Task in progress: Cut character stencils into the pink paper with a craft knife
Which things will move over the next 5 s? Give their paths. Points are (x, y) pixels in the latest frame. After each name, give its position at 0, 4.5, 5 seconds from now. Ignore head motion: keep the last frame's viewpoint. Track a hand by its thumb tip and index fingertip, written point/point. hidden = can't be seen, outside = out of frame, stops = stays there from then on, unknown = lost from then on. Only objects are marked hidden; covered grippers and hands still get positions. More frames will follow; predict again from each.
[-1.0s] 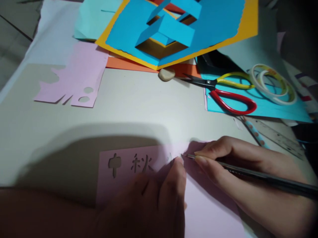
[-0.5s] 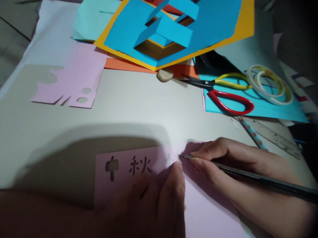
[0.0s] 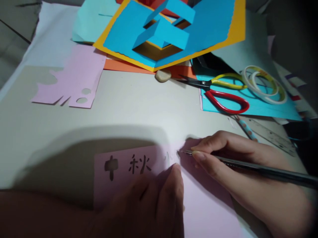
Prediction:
metal craft knife: (248, 167) (229, 193) (229, 195)
left hand: (173, 192)/(179, 175) (165, 196)/(175, 170) unknown
right hand: (192, 151)/(195, 159) (185, 163)/(182, 172) (184, 163)/(181, 173)

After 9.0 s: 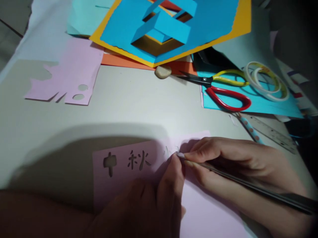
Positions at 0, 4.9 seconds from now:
right hand: (186, 173)/(187, 163) (185, 177)/(193, 176)

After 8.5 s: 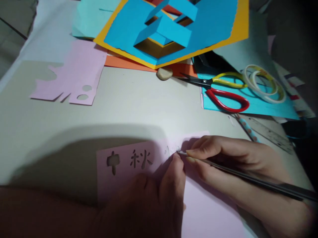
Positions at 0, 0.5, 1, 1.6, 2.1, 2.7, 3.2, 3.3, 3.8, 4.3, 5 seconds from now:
pink paper with cut-out characters: hidden hidden (190, 202) hidden hidden (192, 212) (195, 220) (196, 220) (200, 225) (194, 216) (186, 212)
metal craft knife: (248, 177) (249, 175) (233, 181) (215, 177) (235, 184) (224, 185) (267, 201) (280, 206) (258, 206) (229, 179) (251, 168)
right hand: (179, 163)/(180, 156) (185, 159)/(188, 158) (191, 152)/(181, 145) (188, 149)/(181, 151) (194, 148)/(185, 148) (196, 157)/(187, 148) (205, 160)/(194, 154) (208, 166)/(195, 157) (208, 175)/(189, 154) (210, 160)/(191, 147) (215, 138)/(212, 122)

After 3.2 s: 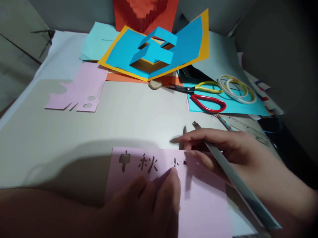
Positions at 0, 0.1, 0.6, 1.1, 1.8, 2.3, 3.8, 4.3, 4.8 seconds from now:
pink paper with cut-out characters: (184, 202) (184, 202) (188, 205) (183, 199) (177, 197) (174, 205) (207, 175) (195, 168) (200, 158)
metal craft knife: (232, 173) (239, 175) (228, 179) (207, 162) (224, 153) (252, 177) hidden (235, 152) (228, 161)
left hand: (166, 201)/(175, 187) (165, 203)/(175, 188) (170, 212)/(179, 190) (162, 203)/(174, 188) (163, 191)/(165, 176) (166, 190)/(169, 173) (174, 162)/(162, 135) (160, 154)/(160, 152) (158, 148)/(178, 128)
right hand: (189, 150)/(180, 146) (191, 154)/(180, 147) (194, 164)/(175, 145) (195, 151)/(176, 139) (197, 133)/(192, 119) (213, 152)/(206, 131) unknown

